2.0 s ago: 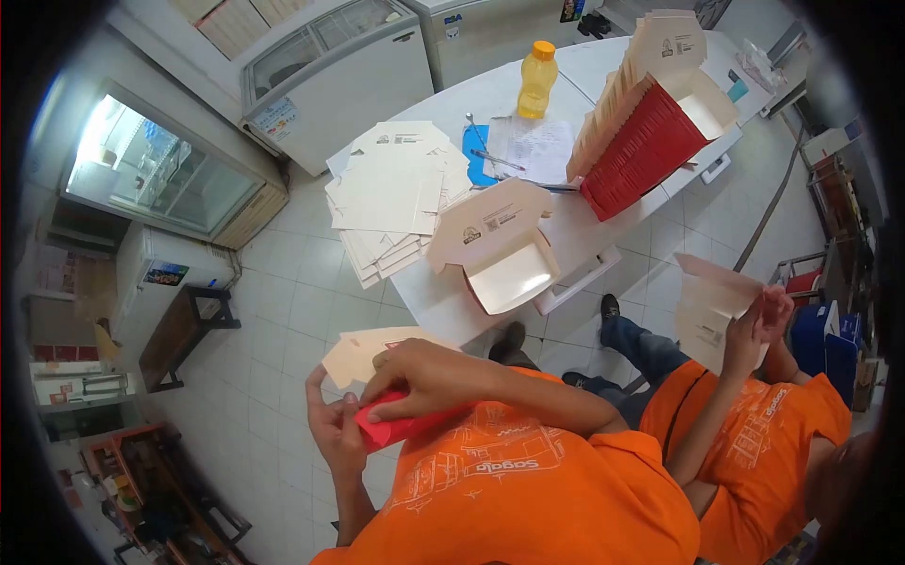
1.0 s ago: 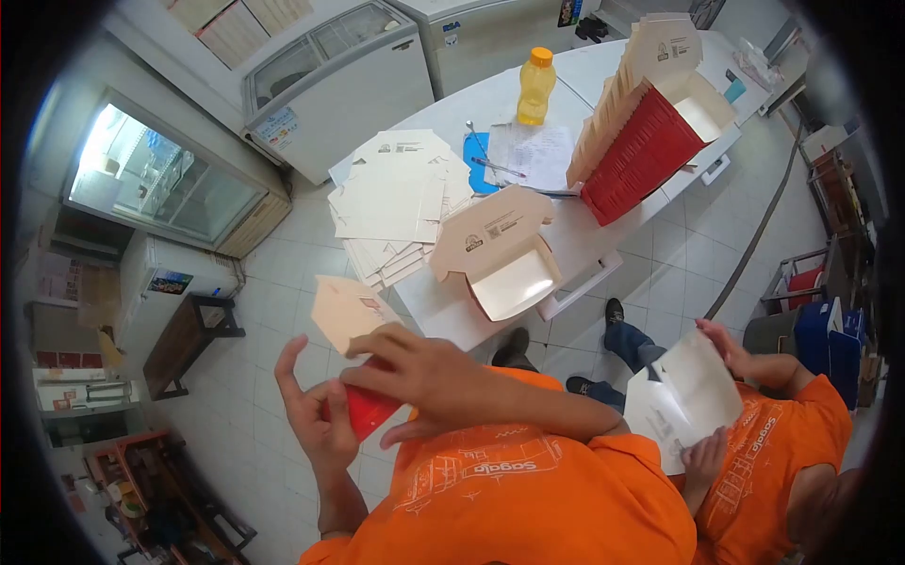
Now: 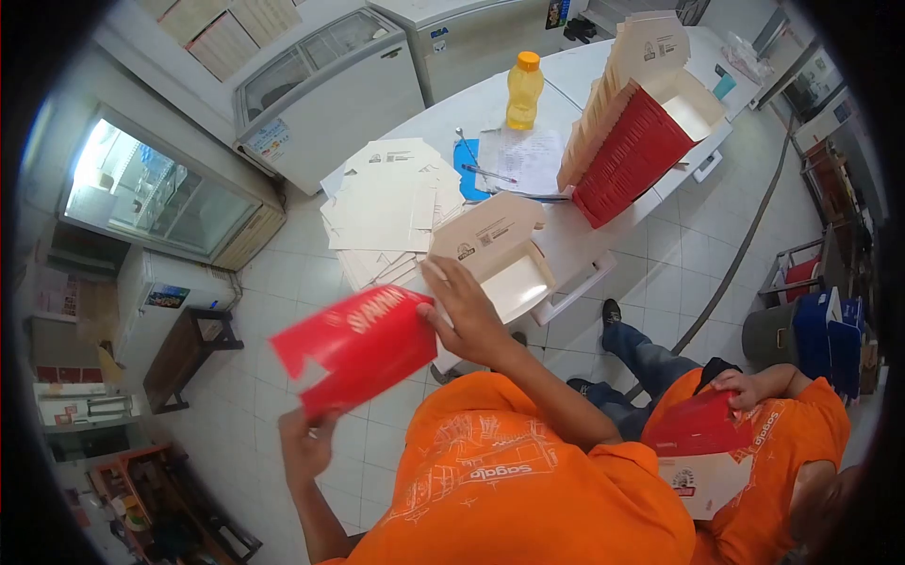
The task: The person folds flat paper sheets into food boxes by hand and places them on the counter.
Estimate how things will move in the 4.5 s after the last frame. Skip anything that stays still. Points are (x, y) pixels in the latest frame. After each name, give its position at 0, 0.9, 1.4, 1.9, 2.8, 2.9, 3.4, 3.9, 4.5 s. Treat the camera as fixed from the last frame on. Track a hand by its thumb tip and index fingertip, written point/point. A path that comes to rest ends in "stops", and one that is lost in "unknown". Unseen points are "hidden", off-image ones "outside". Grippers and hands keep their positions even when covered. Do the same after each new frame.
red and cream paper food box: (356, 350) (414, 402) (328, 348) (289, 332) (383, 357) (379, 380) (414, 374) (396, 355) (483, 276)
left hand: (335, 413)/(333, 402) (389, 397)/(406, 397) (287, 368)/(299, 352) (308, 342)/(310, 322) (199, 433)/(233, 419) (229, 413)/(263, 354) (368, 408)/(381, 354) (366, 400)/(359, 341) (487, 339)/(488, 319)
right hand: (421, 313)/(417, 278) (408, 370)/(405, 361) (389, 408)/(378, 399) (351, 340)/(336, 316) (393, 314)/(395, 288) (378, 333)/(374, 304) (393, 315)/(384, 312) (407, 297)/(406, 273) (522, 279)/(523, 257)

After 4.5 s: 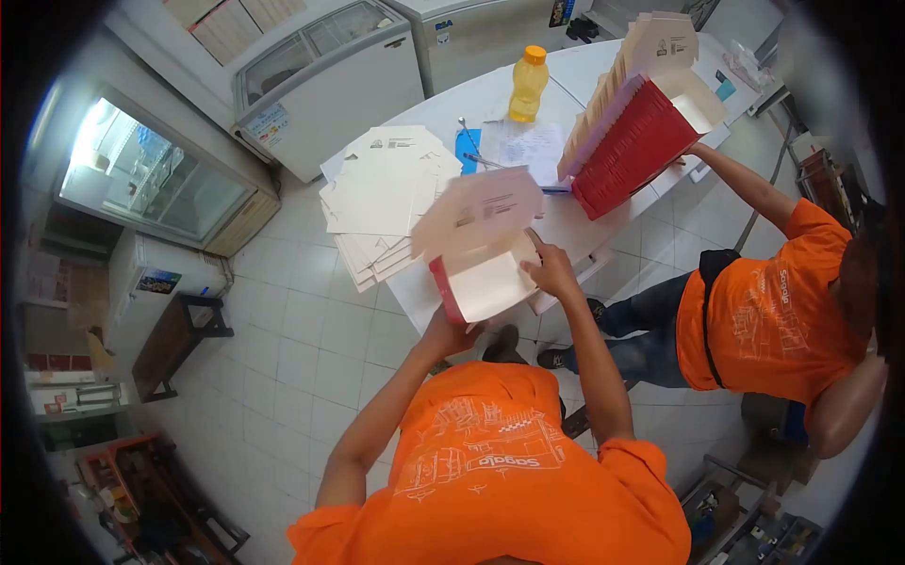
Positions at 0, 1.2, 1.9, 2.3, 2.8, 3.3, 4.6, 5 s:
red and cream paper food box: (385, 182) (385, 182) (385, 182) (385, 182) (379, 181) (377, 193) (278, 310) (274, 289)
left hand: (487, 324)/(488, 304) (478, 311)/(462, 279) (489, 307)/(462, 268) (475, 306)/(455, 273) (415, 241)/(413, 215) (381, 201)/(376, 205) (322, 315)/(320, 301) (334, 330)/(349, 296)
right hand: (523, 265)/(523, 244) (461, 279)/(470, 274) (524, 217)/(529, 227) (542, 221)/(536, 219) (567, 279)/(555, 281) (564, 304)/(558, 302) (374, 330)/(360, 297) (384, 338)/(379, 301)

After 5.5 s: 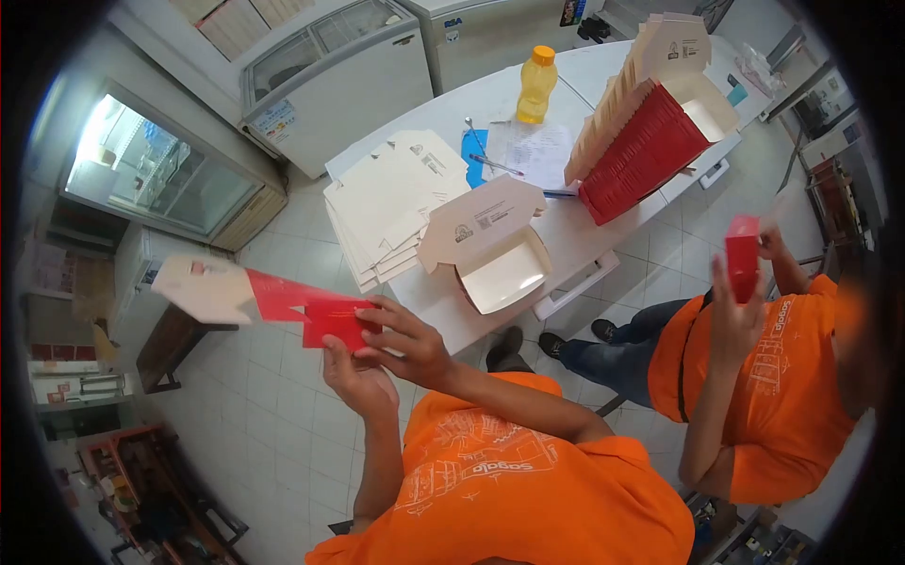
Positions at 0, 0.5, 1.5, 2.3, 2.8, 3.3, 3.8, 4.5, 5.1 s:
red and cream paper food box: (280, 301) (393, 370) (336, 337) (403, 406) (389, 385) (299, 330) (329, 320) (379, 330) (445, 282)
left hand: (322, 340)/(337, 318) (354, 396)/(368, 389) (317, 405)/(313, 391) (402, 402)/(418, 404) (387, 384)/(391, 378) (305, 358)/(302, 339) (313, 363)/(335, 322) (367, 387)/(356, 341) (479, 352)/(468, 306)
right hand: (364, 355)/(363, 332) (373, 341)/(363, 333) (401, 322)/(394, 310) (409, 386)/(403, 374) (388, 372)/(374, 360) (355, 367)/(333, 351) (354, 345)/(361, 322) (428, 274)/(411, 267) (515, 276)/(513, 264)

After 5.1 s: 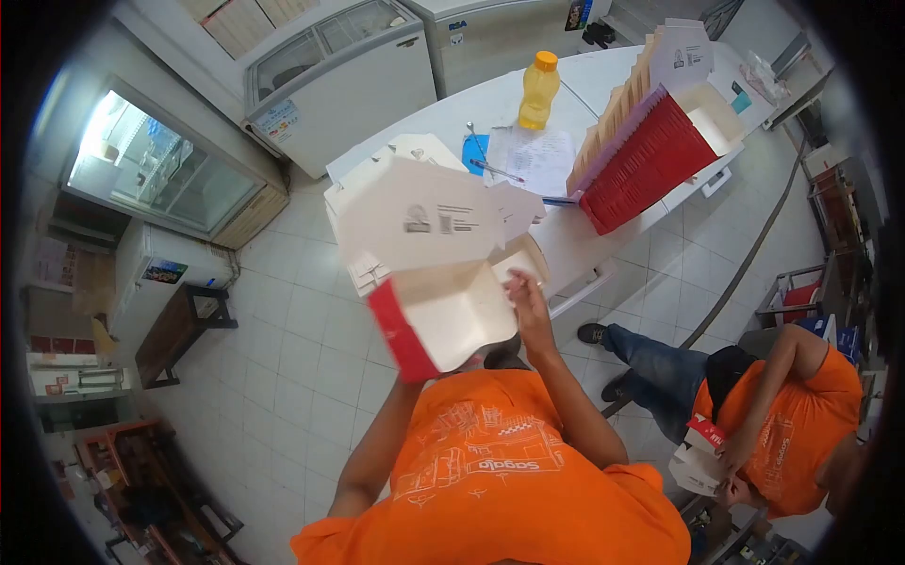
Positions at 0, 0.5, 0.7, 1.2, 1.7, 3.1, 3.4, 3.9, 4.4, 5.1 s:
red and cream paper food box: (441, 290) (487, 257) stops
red and cream paper box sheet: (396, 155) (396, 155) (396, 155) (396, 155) (396, 155) (413, 177) (444, 162) (455, 158) (424, 182) (268, 252)
left hand: (474, 360)/(464, 314) (468, 326)/(470, 315) (473, 329)/(471, 322) (469, 322)/(459, 292) (475, 320)/(448, 283) (420, 235)/(412, 211) (424, 235)/(422, 218) (395, 195)/(390, 195) (397, 193)/(397, 194) (265, 279)/(271, 271)
right hand: (511, 285)/(510, 272) (533, 248)/(534, 244) (538, 247)/(539, 238) (467, 312)/(476, 306) (451, 294)/(457, 291) (564, 392)/(560, 396) (560, 421)/(557, 425) (580, 392)/(575, 395) (569, 380)/(565, 380) (394, 355)/(392, 307)

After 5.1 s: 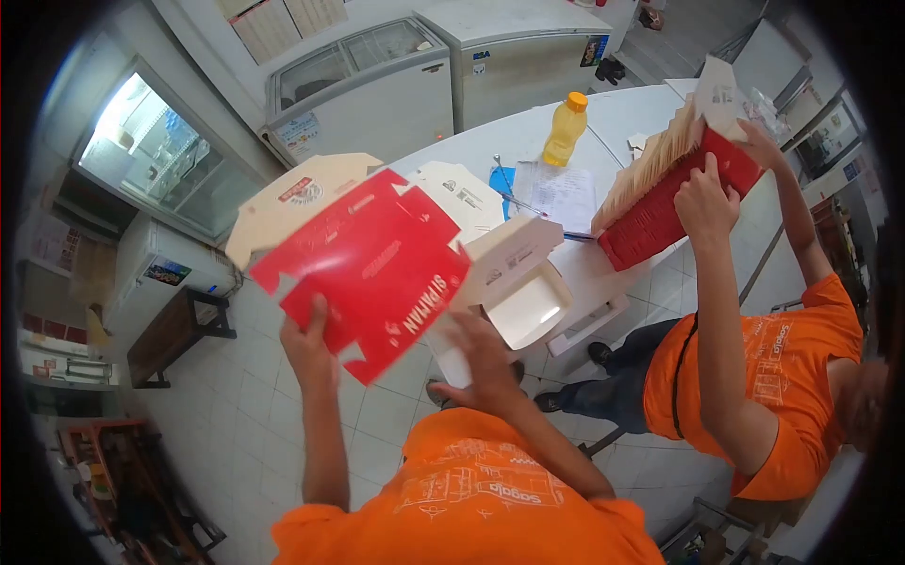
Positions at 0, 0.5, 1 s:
red and cream paper box sheet: (356, 266) (258, 386) (228, 354)
left hand: (315, 293)/(316, 285) (267, 373)/(276, 364) (279, 358)/(299, 351)
right hand: (439, 378)/(445, 330) (340, 393)/(314, 390) (316, 376)/(298, 358)

